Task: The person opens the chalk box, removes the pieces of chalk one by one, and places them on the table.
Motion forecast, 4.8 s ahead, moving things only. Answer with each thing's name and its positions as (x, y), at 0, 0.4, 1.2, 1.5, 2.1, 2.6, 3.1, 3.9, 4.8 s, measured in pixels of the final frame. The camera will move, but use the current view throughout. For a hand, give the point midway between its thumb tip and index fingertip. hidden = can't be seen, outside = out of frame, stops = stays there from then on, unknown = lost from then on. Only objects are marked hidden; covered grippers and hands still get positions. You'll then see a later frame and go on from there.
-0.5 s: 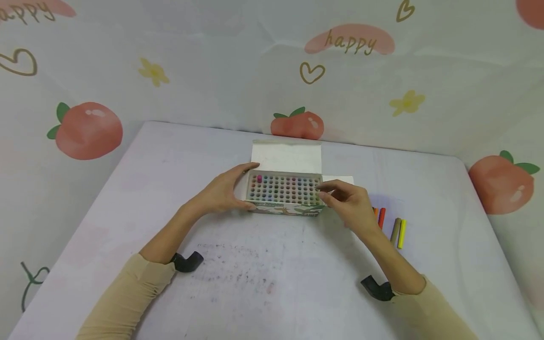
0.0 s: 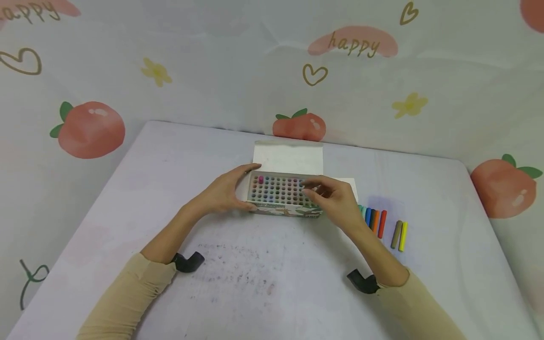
magenta chalk stick: (261, 179) (261, 179) (261, 179) (261, 179) (261, 179) (260, 180) (261, 178) (262, 175) (279, 174)
right hand: (301, 189) (290, 185) (271, 182) (266, 181) (262, 180) (258, 180) (257, 177) (261, 170) (277, 166)

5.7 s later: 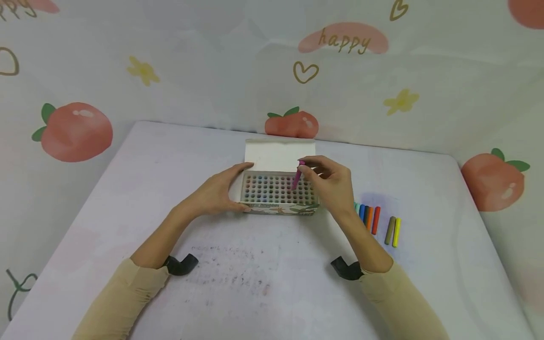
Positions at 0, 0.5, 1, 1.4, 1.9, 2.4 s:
magenta chalk stick: (298, 177) (315, 181) (336, 187) (349, 190) (360, 196) (371, 205)
right hand: (298, 165) (320, 168) (341, 173) (354, 178) (368, 184) (378, 194)

